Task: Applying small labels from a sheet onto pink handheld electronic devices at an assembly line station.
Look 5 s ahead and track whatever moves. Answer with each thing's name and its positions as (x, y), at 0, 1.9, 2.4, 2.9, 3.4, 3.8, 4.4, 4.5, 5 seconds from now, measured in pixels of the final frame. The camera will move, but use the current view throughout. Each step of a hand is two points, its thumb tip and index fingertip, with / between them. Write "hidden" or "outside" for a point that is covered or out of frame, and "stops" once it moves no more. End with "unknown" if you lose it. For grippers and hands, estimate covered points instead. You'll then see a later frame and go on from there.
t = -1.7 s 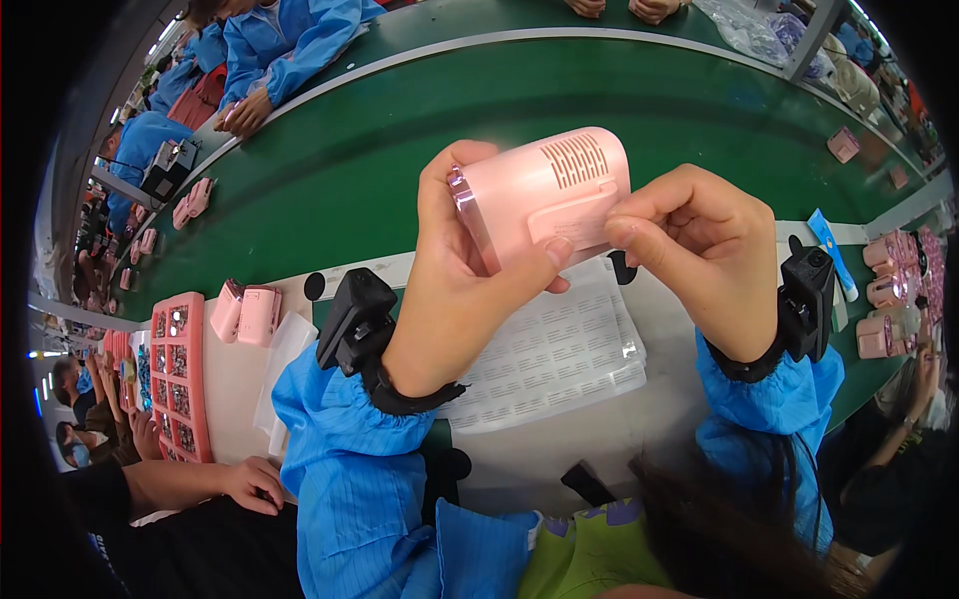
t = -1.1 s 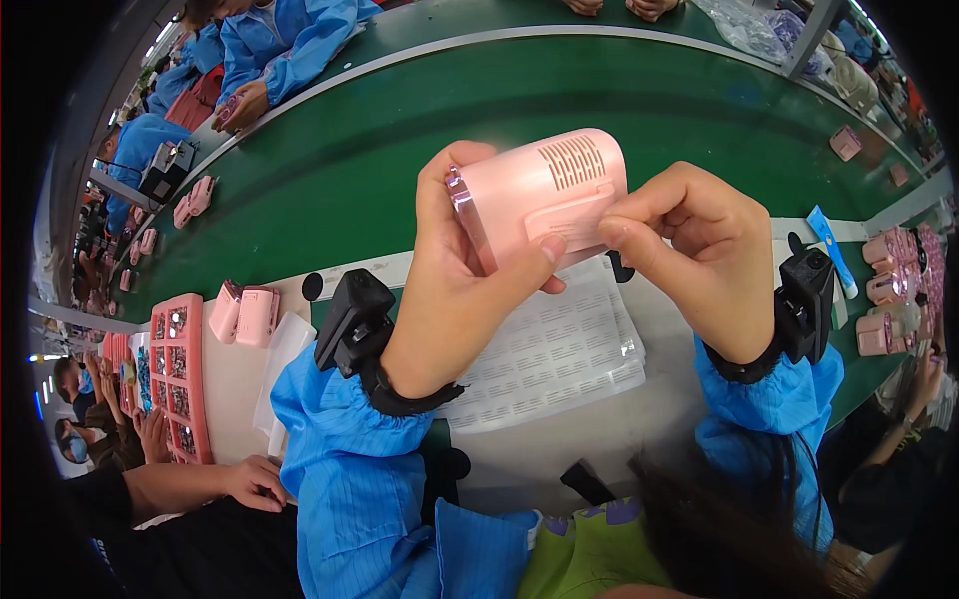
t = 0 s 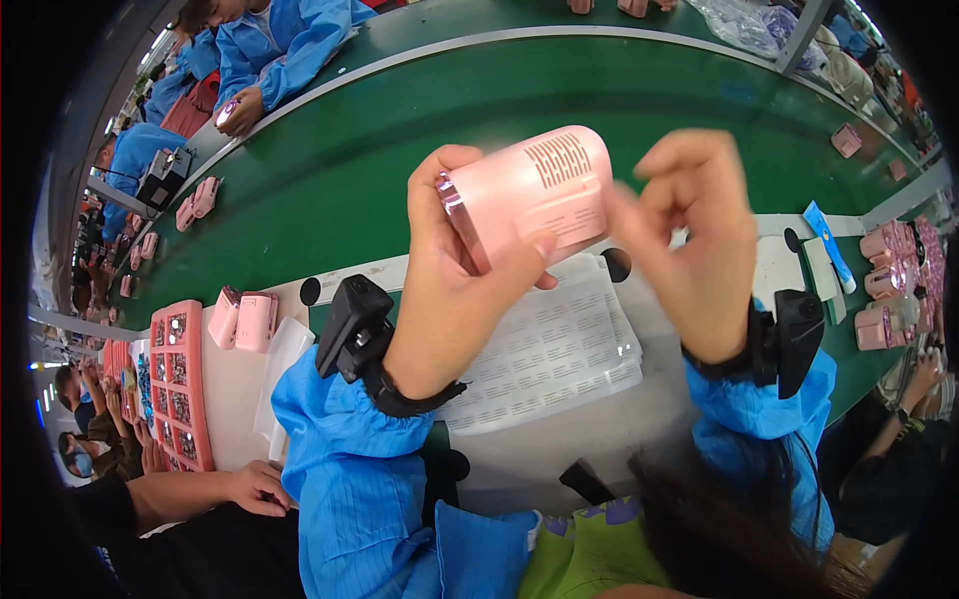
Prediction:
pink handheld device: (527, 201) outside stops

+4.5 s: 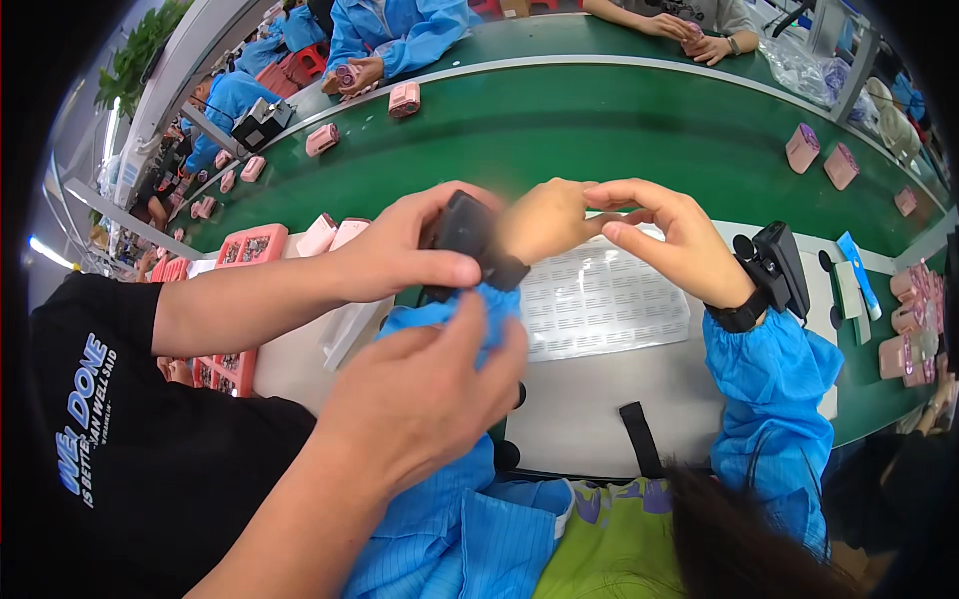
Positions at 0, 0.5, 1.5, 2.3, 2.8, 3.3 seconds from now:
left hand: (444, 339)/(481, 316) (565, 353)/(598, 330) (465, 86)/(481, 82) (653, 248)/(652, 183) (677, 259)/(696, 188) (552, 102)/(549, 77)
right hand: (611, 234)/(587, 191) (539, 288)/(521, 228) (512, 276)/(474, 180) (566, 148)/(532, 149) (539, 195)/(519, 185) (546, 200)/(518, 193)

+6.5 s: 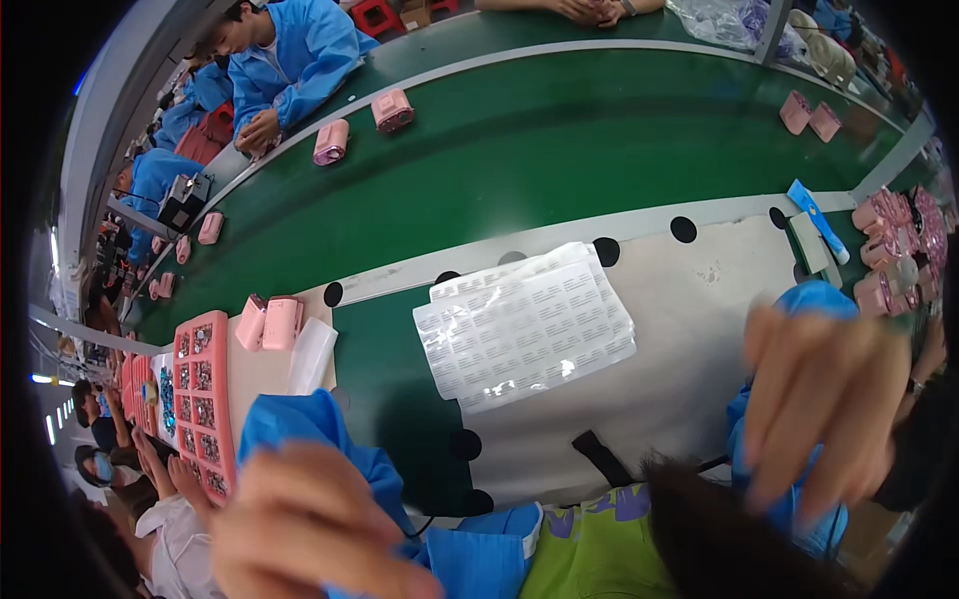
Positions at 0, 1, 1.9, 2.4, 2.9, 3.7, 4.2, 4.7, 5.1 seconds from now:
pink handheld device: (393, 109) (393, 109) (393, 109) (393, 109) (393, 109) (489, 144) (472, 132) (482, 152) (486, 165)
glossy label sheet: (526, 335) (529, 292) (527, 284) (538, 313) stops
small clear label: hidden hidden hidden (609, 160) (617, 120) (561, 190) (542, 222) (539, 226) (534, 222)
left hand: outside (492, 245)/(485, 243) (492, 242)/(486, 242) (476, 232)/(459, 198) (460, 115)/(427, 77) (433, 159)/(463, 147) (479, 219)/(433, 152) (529, 248)/(444, 160) (523, 239)/(441, 164)

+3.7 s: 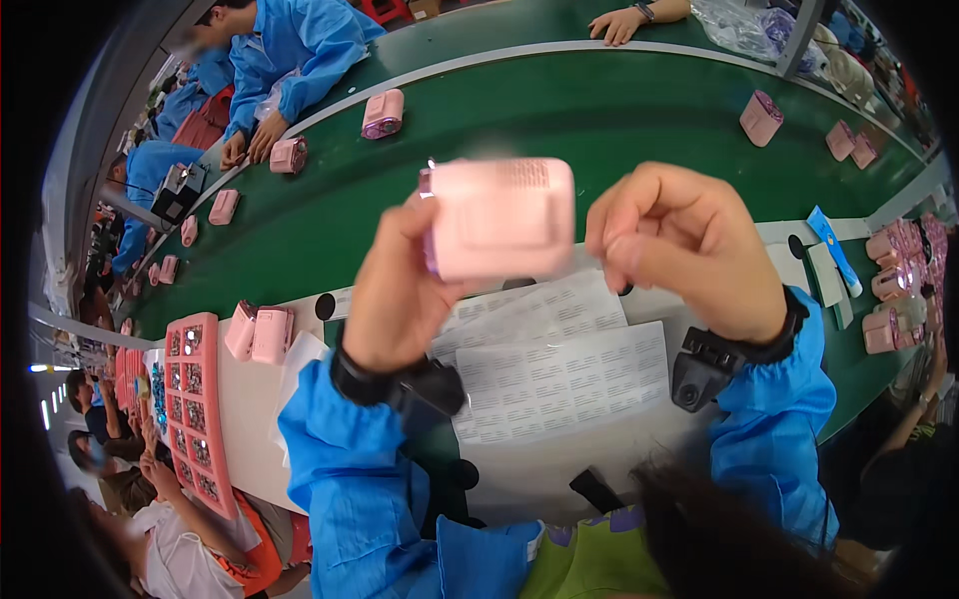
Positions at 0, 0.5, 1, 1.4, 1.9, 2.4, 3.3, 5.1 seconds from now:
pink handheld device: (498, 219) (508, 264) (506, 270) (501, 264) (563, 214) (620, 110) (620, 110) hidden
pink handheld device: (382, 114) (382, 114) (382, 114) (382, 114) (382, 114) (382, 114) (382, 114) (518, 238)
glossy label sheet: (560, 382) (560, 382) (560, 382) (560, 382) (560, 382) (547, 327) (519, 316) (561, 390)
small clear label: (586, 259) (559, 299) (555, 301) (547, 290) (570, 221) hidden hidden hidden
left hand: (422, 193)/(460, 172) (480, 297)/(421, 192) (541, 323)/(435, 207) (533, 307)/(431, 210) (514, 299)/(481, 214) (514, 335)/(506, 309) (469, 274)/(460, 264) (421, 166)/(470, 155)
right hand: (615, 255)/(619, 245) (600, 297)/(607, 288) (591, 300)/(602, 291) (574, 287)/(594, 282) (586, 220)/(563, 154) (575, 240)/(556, 196) (545, 263)/(562, 252) (613, 236)/(609, 228)

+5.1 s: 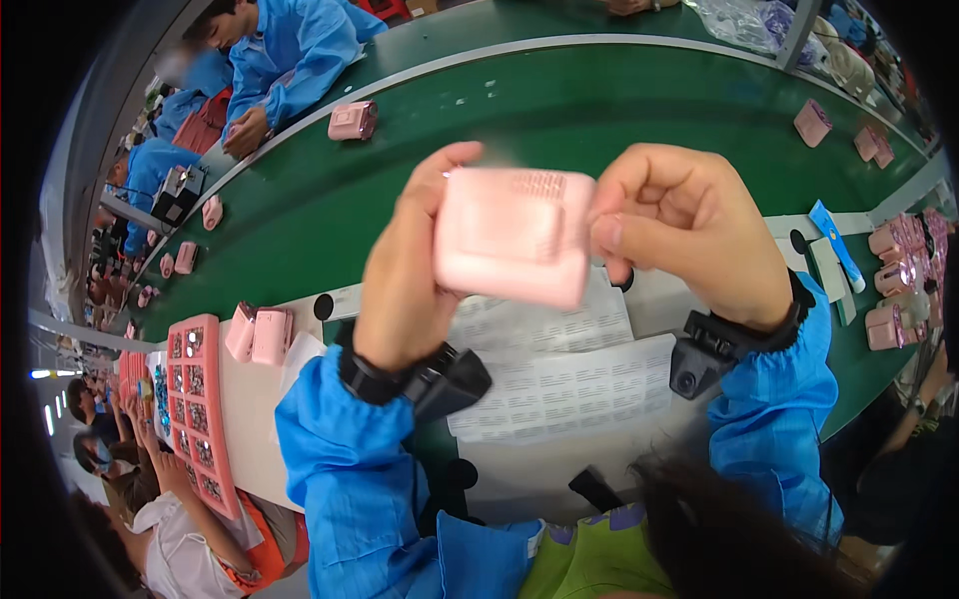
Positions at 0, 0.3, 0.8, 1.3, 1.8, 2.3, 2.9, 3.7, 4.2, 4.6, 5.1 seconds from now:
pink handheld device: (514, 235) (495, 229) (502, 238) (503, 234) (504, 230) (614, 116) (628, 117) (628, 117) hidden hidden hidden
pink handheld device: (352, 121) (352, 121) (352, 121) (352, 121) (352, 121) (352, 121) (352, 121) (352, 121) (419, 87) (486, 112) (515, 194)
glossy label sheet: (563, 389) (563, 389) (563, 389) (563, 389) (563, 389) (561, 395) (539, 282) (551, 342) (554, 350) stops
small clear label: (571, 240) (542, 270) (542, 261) (550, 265) (548, 248) hidden hidden hidden hidden hidden hidden
small clear label: hidden hidden hidden hidden hidden hidden hidden (602, 186) (626, 134) (587, 130) (650, 176)
left hand: (412, 163)/(463, 150) (422, 210)/(456, 176) (489, 251)/(448, 184) unknown
right hand: (612, 232)/(608, 223) (580, 261)/(586, 245) (582, 255)/(593, 243) (587, 260)/(600, 252) (605, 231)/(610, 177) (619, 107)/(627, 101) (578, 278)/(569, 244) (641, 187)/(635, 185) (667, 135)/(657, 135) (621, 136)/(606, 144) (703, 143)/(688, 141)

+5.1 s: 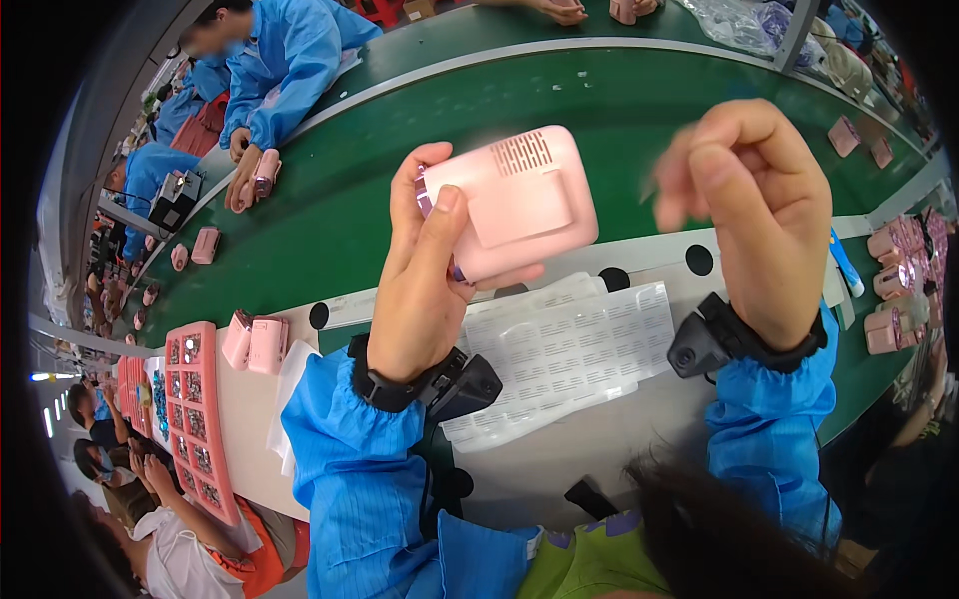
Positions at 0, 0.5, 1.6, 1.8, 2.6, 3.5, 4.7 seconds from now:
pink handheld device: (509, 202) (499, 219) (464, 225) (457, 230) (471, 232) (459, 235) (601, 117)
glossy label sheet: (557, 359) (557, 359) (557, 359) (557, 359) (557, 359) (557, 359) (519, 286)
small clear label: (650, 183) (548, 246) (546, 276) (531, 264) (530, 263) (515, 260) hidden
left hand: (452, 183)/(456, 145) (520, 260)/(455, 167) (499, 261)/(412, 165) (511, 287)/(407, 165) (516, 276)/(408, 175) (486, 275)/(385, 183) (431, 275)/(437, 257)
right hand: (706, 148)/(690, 146) (589, 237)/(589, 230) (586, 243)/(586, 230) (575, 246)/(577, 229) (579, 262)/(582, 241) (604, 173)/(632, 90) (519, 280)/(512, 243)

